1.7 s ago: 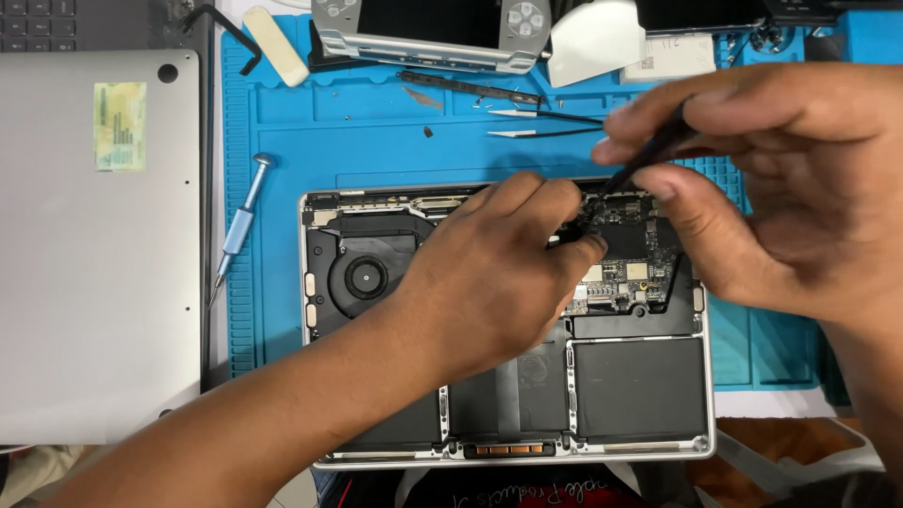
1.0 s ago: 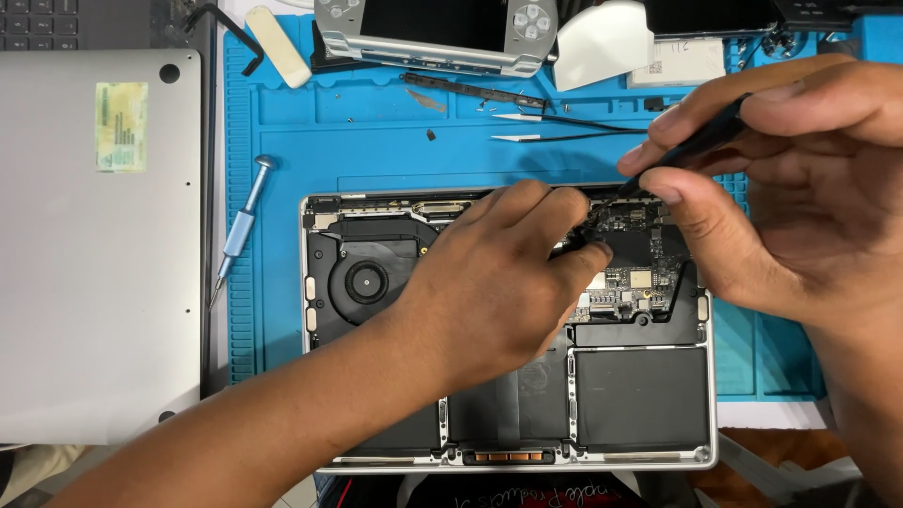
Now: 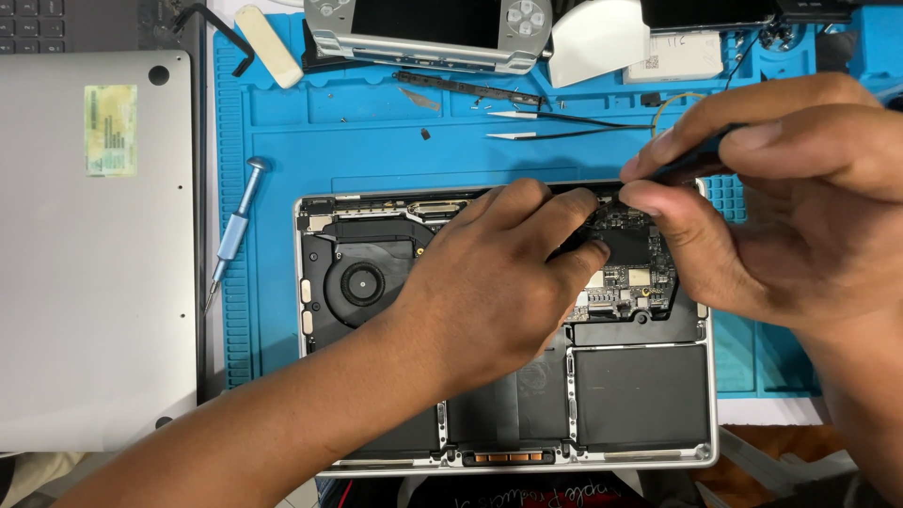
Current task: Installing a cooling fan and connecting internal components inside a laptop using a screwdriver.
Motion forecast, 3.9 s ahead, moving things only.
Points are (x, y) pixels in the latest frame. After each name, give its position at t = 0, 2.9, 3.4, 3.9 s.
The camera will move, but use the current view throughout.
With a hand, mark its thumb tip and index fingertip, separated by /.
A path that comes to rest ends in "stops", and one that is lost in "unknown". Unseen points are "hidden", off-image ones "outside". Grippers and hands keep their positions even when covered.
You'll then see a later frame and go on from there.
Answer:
black precision screwdriver: (674, 169) (673, 150) (373, 74) (499, 113)
left hand: (577, 270)/(595, 244) (318, 337)/(324, 291) (315, 305)/(306, 267) (323, 294)/(304, 269)
right hand: (638, 204)/(742, 147) (740, 141)/(730, 114) (391, 56)/(426, 17) (526, 108)/(544, 47)

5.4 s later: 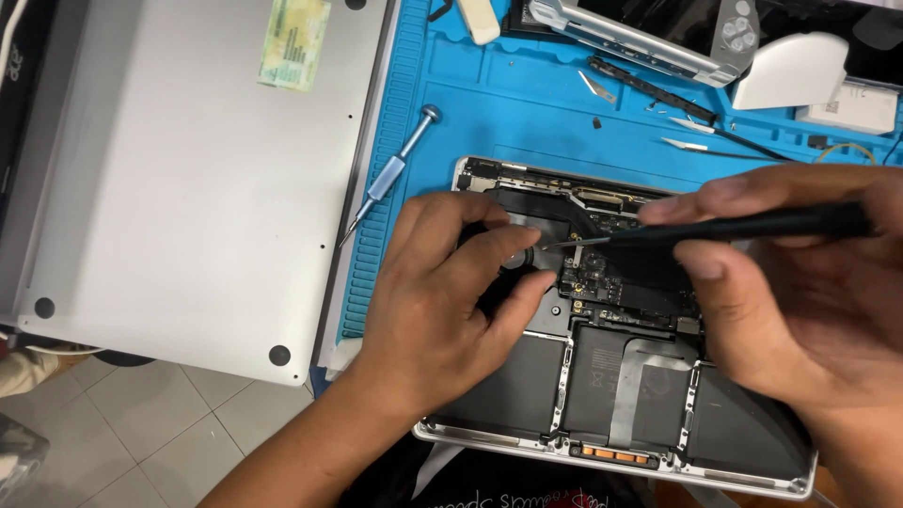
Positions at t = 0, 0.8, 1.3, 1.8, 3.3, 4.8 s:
black precision screwdriver: (713, 230) (778, 188) (776, 193) (802, 186) (793, 197) (710, 240)
left hand: (551, 273)/(534, 229) (563, 299)/(582, 246) (578, 306)/(583, 248) (593, 268)/(563, 268) (572, 232)/(558, 246) (577, 245)/(569, 245)
right hand: (692, 238)/(750, 206) (799, 197)/(765, 204) (807, 195)/(819, 151) (820, 186)/(814, 161) (777, 204)/(808, 159) (686, 251)/(838, 207)

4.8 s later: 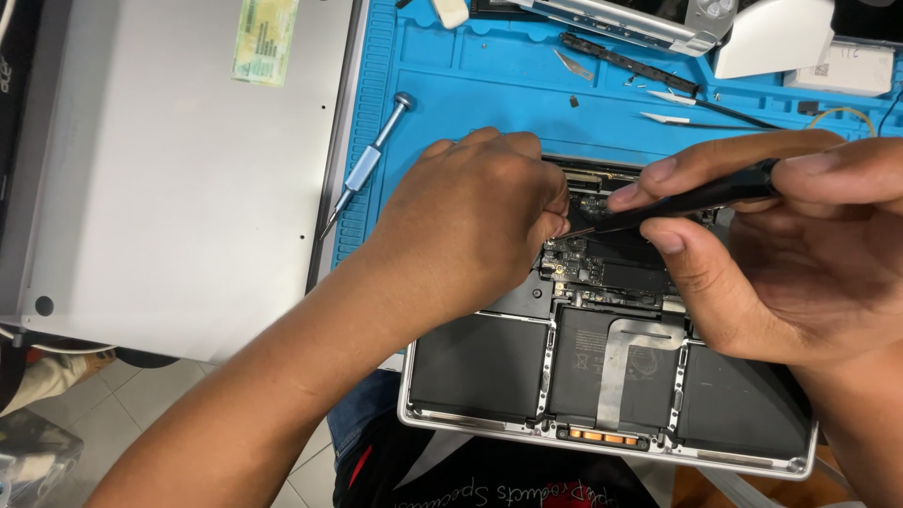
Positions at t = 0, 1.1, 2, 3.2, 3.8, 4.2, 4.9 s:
black precision screwdriver: (670, 206) (629, 212) (748, 214) (742, 254) (712, 226) (671, 226) (635, 229)
left hand: (558, 225)/(550, 226) (554, 218)/(555, 225) (574, 274)/(562, 233) (555, 249)/(565, 234) (508, 277)/(552, 222) stops
right hand: (654, 222)/(785, 161) (623, 242)/(729, 186) (780, 211)/(792, 172) (711, 257)/(741, 215) (664, 226)/(682, 216) (649, 245)/(773, 197) (632, 255)/(699, 203)

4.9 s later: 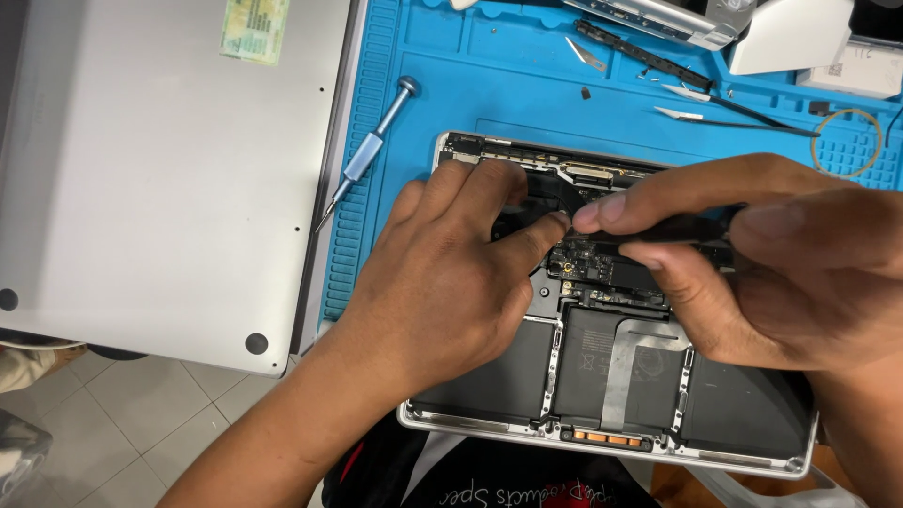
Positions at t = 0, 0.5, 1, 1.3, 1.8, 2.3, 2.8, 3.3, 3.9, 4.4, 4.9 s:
black precision screwdriver: (663, 231) (647, 240) (650, 222) (658, 224) (655, 217) (657, 231) (651, 220) (654, 220) (650, 215) (662, 211) (668, 215)
left hand: (518, 273)/(562, 217) (530, 270)/(562, 214) (528, 269)/(562, 215) (527, 269)/(563, 212) (524, 270)/(562, 216) (518, 265)/(558, 204) (512, 265)/(555, 203) (513, 259)/(551, 204) (505, 256)/(553, 204) (509, 259)/(551, 219) (523, 270)/(561, 226)
right hand: (653, 258)/(743, 206) (600, 267)/(621, 228) (675, 234)/(733, 191) (647, 245)/(756, 212) (668, 226)/(747, 195) (643, 255)/(740, 225) (652, 262)/(732, 229) (647, 287)/(741, 228) (648, 252)/(731, 191) (664, 235)/(758, 199) (617, 289)/(778, 198)

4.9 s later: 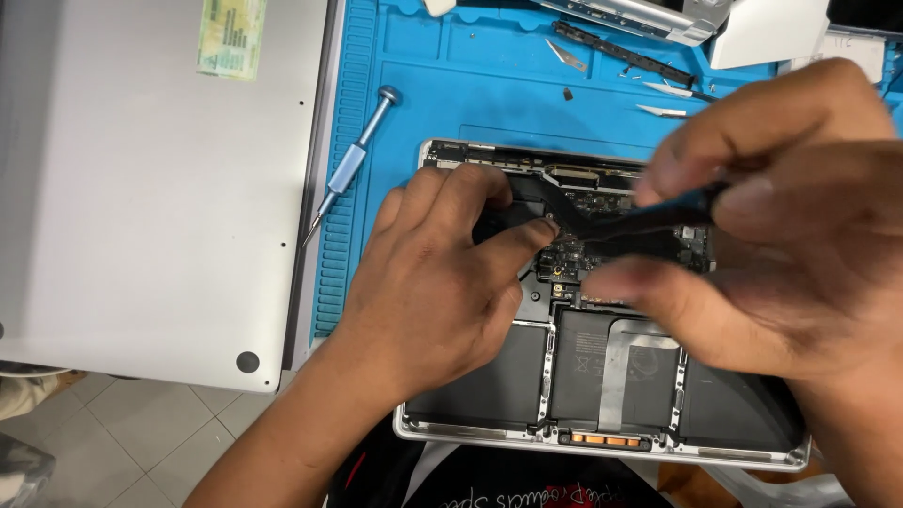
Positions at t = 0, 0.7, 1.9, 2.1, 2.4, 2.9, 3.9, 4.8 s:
black precision screwdriver: (645, 219) (660, 216) (673, 207) (723, 178) (673, 170) (654, 168) (646, 175) (622, 193)
right hand: (599, 294)/(751, 199) (640, 267)/(758, 225) (660, 237)/(795, 187) (706, 194)/(849, 120) (656, 196)/(791, 145) (644, 191)/(763, 142) (624, 199)/(745, 155) (614, 210)/(701, 208)

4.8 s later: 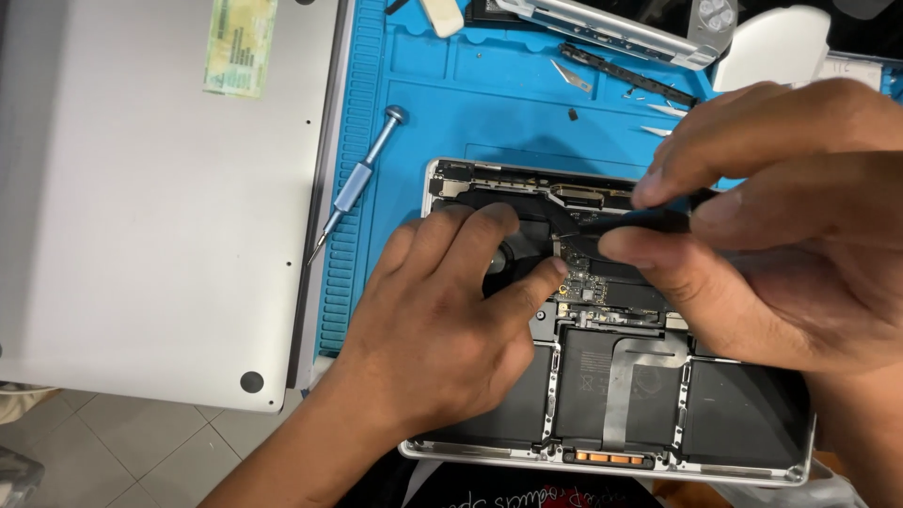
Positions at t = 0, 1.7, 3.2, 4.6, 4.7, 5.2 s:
black precision screwdriver: (632, 223) (638, 209) (637, 219) (643, 203) (717, 136) (588, 22)
left hand: (521, 310)/(557, 264) (523, 307)/(561, 262) (509, 308)/(547, 268) (515, 312)/(553, 272) (513, 315)/(552, 276) (510, 298)/(514, 287)
right hand: (624, 240)/(711, 241) (612, 269)/(719, 210) (625, 241)/(712, 224) (655, 221)/(736, 173) (650, 170)/(752, 117) (597, 25)/outside

